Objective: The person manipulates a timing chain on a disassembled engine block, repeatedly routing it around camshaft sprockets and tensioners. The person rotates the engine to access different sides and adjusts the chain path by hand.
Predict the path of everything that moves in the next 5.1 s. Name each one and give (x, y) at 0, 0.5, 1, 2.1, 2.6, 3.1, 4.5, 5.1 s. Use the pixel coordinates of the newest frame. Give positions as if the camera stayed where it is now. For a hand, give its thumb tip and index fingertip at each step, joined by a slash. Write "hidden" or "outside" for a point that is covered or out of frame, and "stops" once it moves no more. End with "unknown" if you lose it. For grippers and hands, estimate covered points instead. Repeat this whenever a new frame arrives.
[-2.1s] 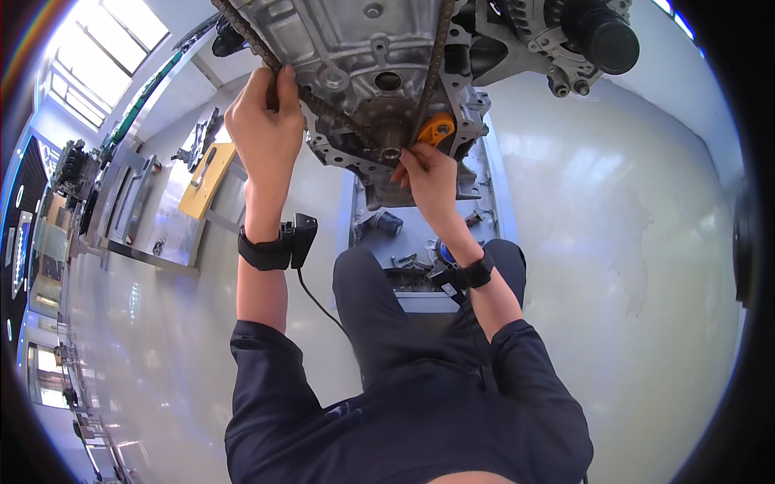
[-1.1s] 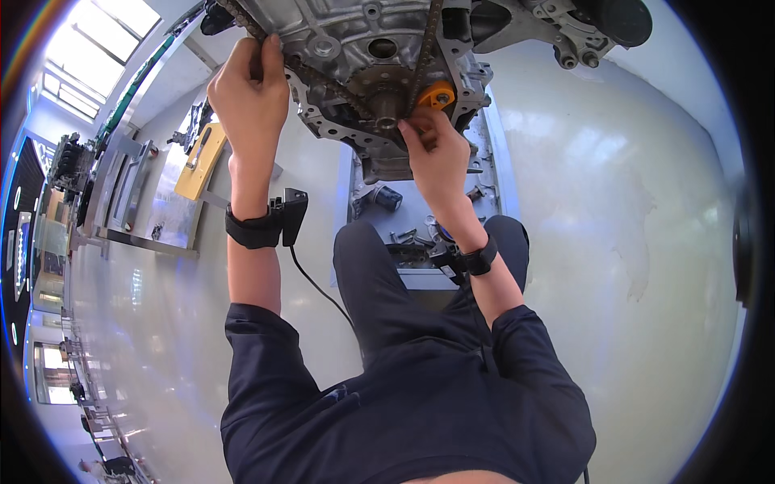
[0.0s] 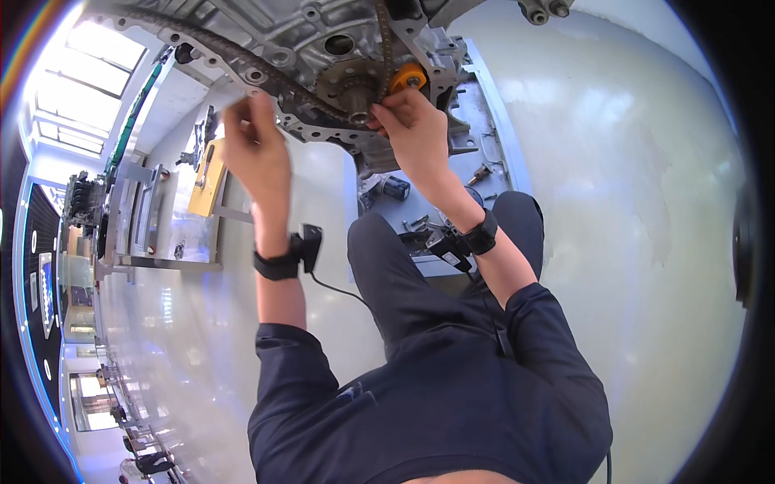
metal timing chain: (303, 93) (284, 78) (252, 51) outside (470, 29) outside outside outside
left hand: (265, 95)/(262, 103) (346, 116)/(354, 123) (349, 111)/(357, 119) (379, 136)/(392, 139) (394, 138)/(400, 140) (392, 144)/(395, 144) (399, 137)/(397, 144) (396, 135)/(405, 139)
right hand: (374, 109)/(379, 107) (382, 117)/(383, 111) (384, 116)/(386, 105) (409, 154)/(413, 129) (441, 168)/(443, 164) unknown

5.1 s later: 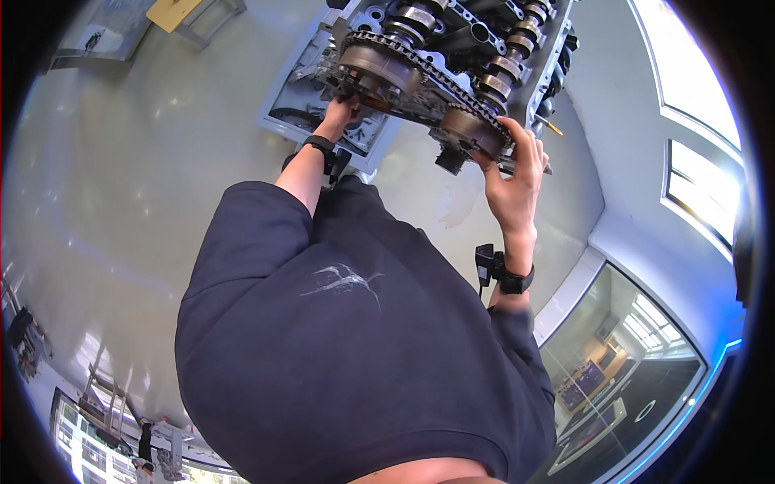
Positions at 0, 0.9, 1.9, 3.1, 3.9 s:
metal timing chain: (438, 80) (440, 81) (444, 83) (460, 94) (449, 83)
steel camshaft sprocket with protruding hub: (378, 70) (377, 72) (387, 72) (404, 81) (393, 71)
left hand: (356, 95)/(358, 95) (361, 82)/(367, 28) (354, 75)/(416, 48) (371, 77)/(431, 60) (359, 71)/(413, 39)

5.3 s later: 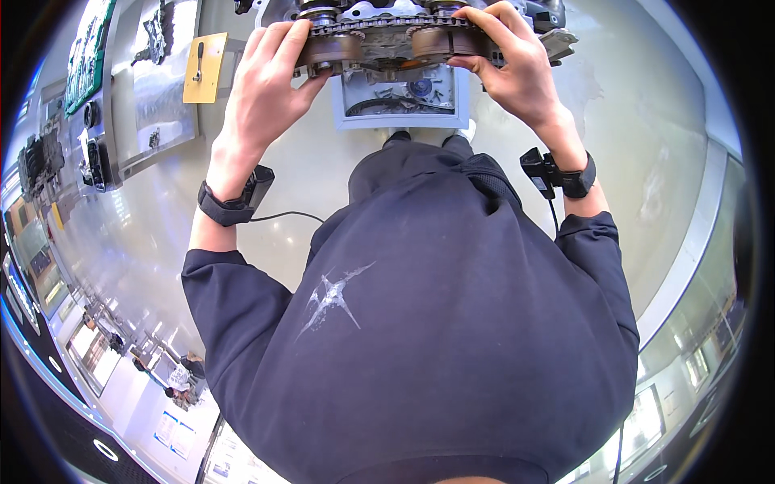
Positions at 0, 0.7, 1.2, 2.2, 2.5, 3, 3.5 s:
left hand: (321, 70)/(314, 20) (327, 65)/(339, 17) (323, 63)/(318, 9) (324, 62)/(299, 11) (334, 65)/(308, 12) (329, 64)/(319, 14) (333, 65)/(296, 29)
right hand: (472, 57)/(467, 12) (475, 57)/(483, 16) (476, 54)/(494, 16) (480, 54)/(486, 16) (480, 53)/(486, 16) (483, 53)/(488, 15) (479, 53)/(468, 10)

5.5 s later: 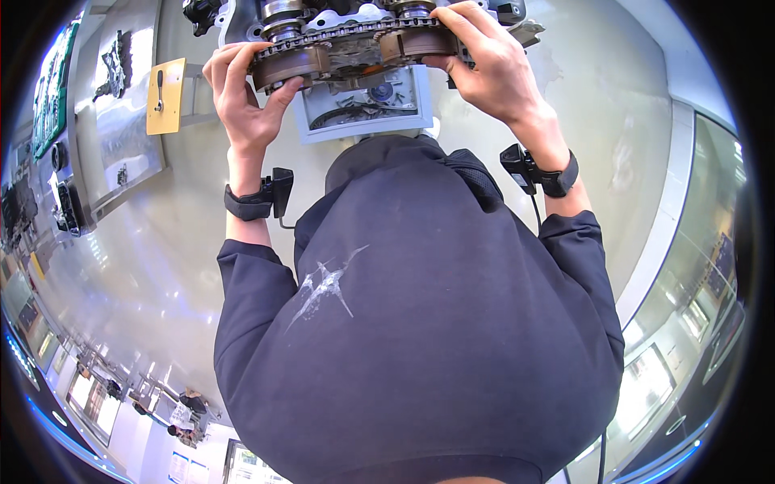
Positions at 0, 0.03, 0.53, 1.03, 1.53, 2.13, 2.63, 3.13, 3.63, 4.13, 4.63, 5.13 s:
metal timing chain: (351, 30) (351, 30) (341, 31) (351, 31) (356, 33) (353, 33) (349, 28) (347, 29) (352, 31) (342, 18) outside outside
steel camshaft sprocket with protruding hub: (292, 65) (292, 66) (282, 69) (287, 67) (294, 67) (303, 67) (298, 65) (296, 67) (290, 66) (280, 63) (274, 69) (274, 69)
left hand: (304, 77)/(269, 43) (304, 77)/(267, 44) (292, 80)/(256, 48) (299, 83)/(270, 41) (301, 25)/(292, 45) (260, 39)/(282, 44) (245, 54)/(273, 40) (241, 58)/(273, 40) (229, 58)/(262, 51) (200, 53)/(231, 46) (211, 123)/(209, 111) (279, 122)/(277, 118)
right hand: (458, 49)/(441, 10) (459, 50)/(440, 11) (428, 53)/(422, 10) (425, 57)/(438, 14) (432, 57)/(442, 14) (428, 60)/(437, 18) (429, 57)/(439, 15) (426, 59)/(436, 15) (418, 63)/(452, 19) (450, 138)/(462, 120) (432, 201)/(434, 194) (412, 205)/(414, 198)

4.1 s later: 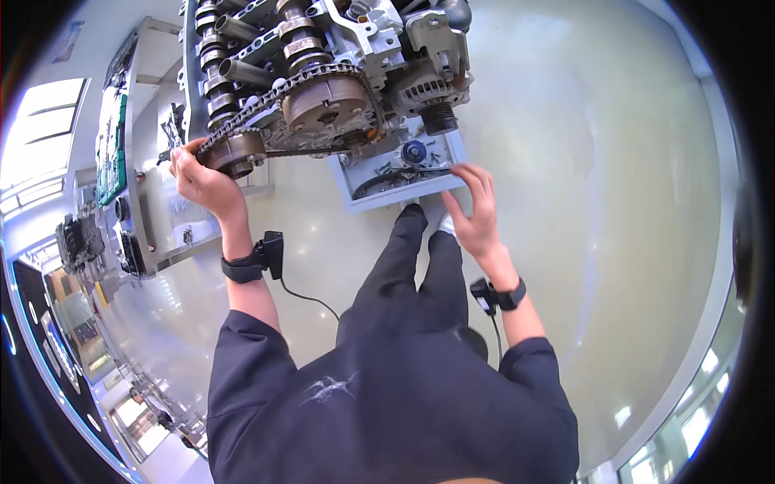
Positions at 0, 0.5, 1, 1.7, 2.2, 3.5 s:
metal timing chain: (266, 102) (248, 90) stops
left hand: (177, 153)/(207, 141) (220, 203)/(219, 192) (304, 196)/(304, 193) (328, 183)/(320, 175) (333, 180)/(327, 173) (333, 156)/(315, 159)
right hand: (447, 192)/(455, 168) (471, 265)/(474, 257) (455, 271)/(457, 263) (434, 273)/(441, 269) (438, 259)/(440, 264) (450, 217)/(450, 227)

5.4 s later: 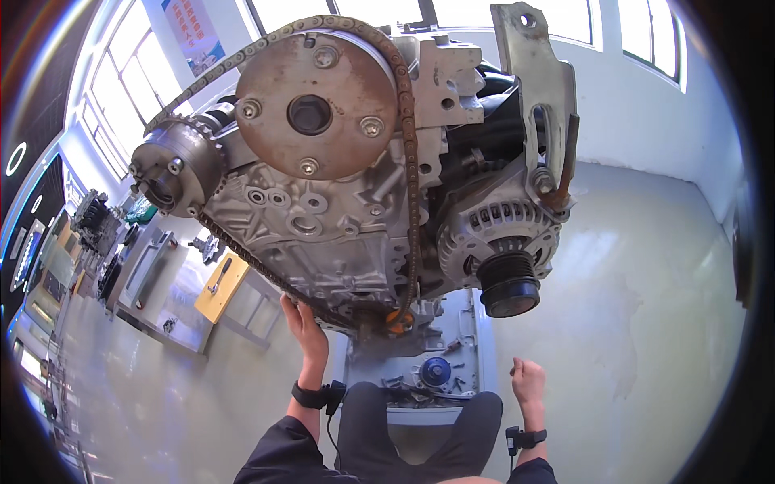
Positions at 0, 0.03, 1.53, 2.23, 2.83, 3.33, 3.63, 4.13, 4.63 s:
metal timing chain: (224, 68) (226, 67) (210, 51) (207, 49) (280, 150) (343, 199) (347, 207) (375, 211) (426, 197)
left hand: (301, 300)/(299, 292) (301, 299)/(299, 292) (301, 303)/(303, 305) (296, 305)/(301, 303) (301, 305)/(305, 304) (162, 219)/(173, 211) (172, 185)/(185, 171) (186, 196)/(195, 176) (294, 351)/(285, 319)
right hand: (517, 361)/(516, 378) (516, 360)/(515, 375) (496, 378)/(490, 379) (511, 361)/(507, 377) (537, 336)/(528, 333) (441, 175)/(444, 159) (437, 186)/(437, 173) (450, 199)/(460, 170) (508, 208)/(507, 168)

